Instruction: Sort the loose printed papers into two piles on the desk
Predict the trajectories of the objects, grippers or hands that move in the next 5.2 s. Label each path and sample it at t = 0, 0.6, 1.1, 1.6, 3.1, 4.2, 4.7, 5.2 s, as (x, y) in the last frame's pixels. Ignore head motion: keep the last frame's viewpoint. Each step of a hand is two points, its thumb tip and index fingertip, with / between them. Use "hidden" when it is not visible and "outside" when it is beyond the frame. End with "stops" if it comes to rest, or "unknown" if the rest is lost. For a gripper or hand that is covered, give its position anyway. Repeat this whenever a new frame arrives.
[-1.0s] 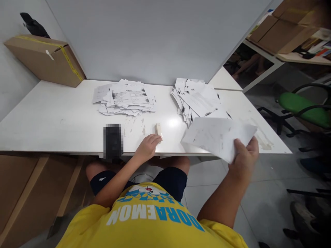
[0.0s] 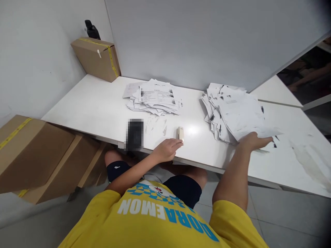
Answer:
printed form paper set: (157, 95) (157, 95) (157, 95) (157, 95) (162, 101) (163, 115) (158, 138) (150, 150)
left hand: (174, 150)/(184, 146) (161, 124)/(169, 121) (144, 107)/(145, 101) (147, 104)/(150, 99) (144, 108)/(149, 103) (145, 117)/(148, 117) (139, 150)/(143, 148) (127, 162)/(128, 155)
right hand: (252, 136)/(270, 134) (251, 137)/(277, 141) (248, 137)/(274, 138) (244, 136)/(263, 135) (243, 137)/(251, 133) (241, 136)/(249, 132) (187, 152)/(175, 148) (166, 166)/(165, 154)

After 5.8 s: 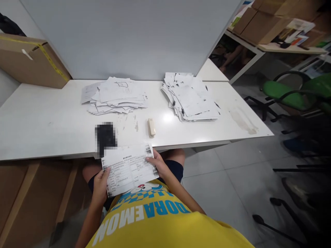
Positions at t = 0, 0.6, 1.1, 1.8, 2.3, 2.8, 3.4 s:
printed form paper set: (130, 169) (147, 141) (146, 137) (167, 143) (167, 142) (168, 140) (171, 142)
left hand: (111, 167)/(111, 169) (126, 143)/(124, 140) (134, 139)/(128, 132) (153, 134)/(156, 124) (153, 135)/(154, 124) (153, 136)/(154, 124) (147, 137)/(155, 128)
right hand: (146, 158)/(145, 149) (169, 139)/(168, 137) (173, 134)/(170, 132) (184, 142)/(187, 132) (186, 141)/(188, 131) (186, 141)/(189, 131) (190, 144)/(191, 135)

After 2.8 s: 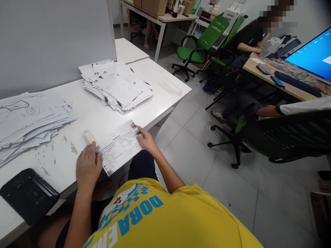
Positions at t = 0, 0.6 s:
left hand: (101, 154)/(94, 141) (94, 159)/(99, 145)

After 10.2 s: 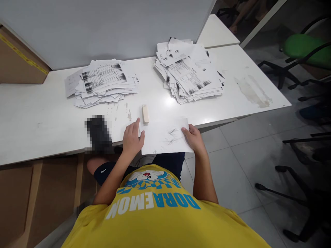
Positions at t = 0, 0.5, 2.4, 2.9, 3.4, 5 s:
white paper set with dark smudges: (165, 136) (167, 134) (200, 60) (193, 70) stops
left hand: (144, 131)/(140, 118) (145, 129)/(149, 119) unknown
right hand: (182, 128)/(181, 128) (183, 127)/(183, 129) (212, 76)/(208, 79) (211, 77)/(208, 79) (209, 78)/(208, 80) (203, 90)/(202, 88)

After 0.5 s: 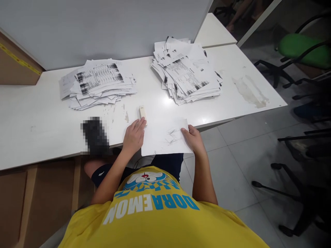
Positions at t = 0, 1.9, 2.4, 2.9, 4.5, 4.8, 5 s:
white paper set with dark smudges: (165, 136) (197, 61) (190, 71) stops
printed paper set with black streaked edges: (99, 78) (99, 78) hidden hidden (98, 77) (102, 93) (110, 124)
right hand: (182, 129)/(181, 131) (210, 77)/(206, 80) (208, 78)/(205, 80) (206, 79)/(205, 80) (201, 91)/(200, 89) (204, 96)/(203, 91) (144, 136)/(140, 134)

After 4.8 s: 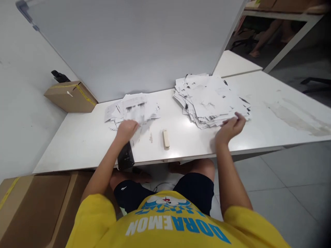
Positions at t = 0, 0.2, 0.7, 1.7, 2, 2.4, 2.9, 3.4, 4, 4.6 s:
printed paper set with black streaked edges: (137, 117) (140, 141) (141, 157) (142, 162) (150, 166) (152, 168) (162, 162) (173, 156) (195, 150) (179, 150)
flat black device: (126, 156) (126, 156) (126, 156) (126, 156) (126, 156) (127, 153) (123, 133) (132, 117) stops
left hand: (138, 125)/(136, 129) (150, 157)/(149, 159) (147, 179)/(146, 162) (125, 186)/(133, 181) (132, 181)/(142, 175) (127, 168)/(133, 157) (123, 147)/(127, 138) (136, 129)/(137, 121) (137, 130)/(136, 119) (172, 159)/(176, 154)
right hand: (234, 121)/(231, 116) (168, 155)/(165, 153) (158, 165)/(160, 161) (166, 162)/(165, 155) (162, 166)/(165, 154) (164, 169)/(165, 152) (175, 162)/(176, 147) (186, 158)/(188, 144) (207, 151)/(215, 136) (194, 165)/(197, 151)

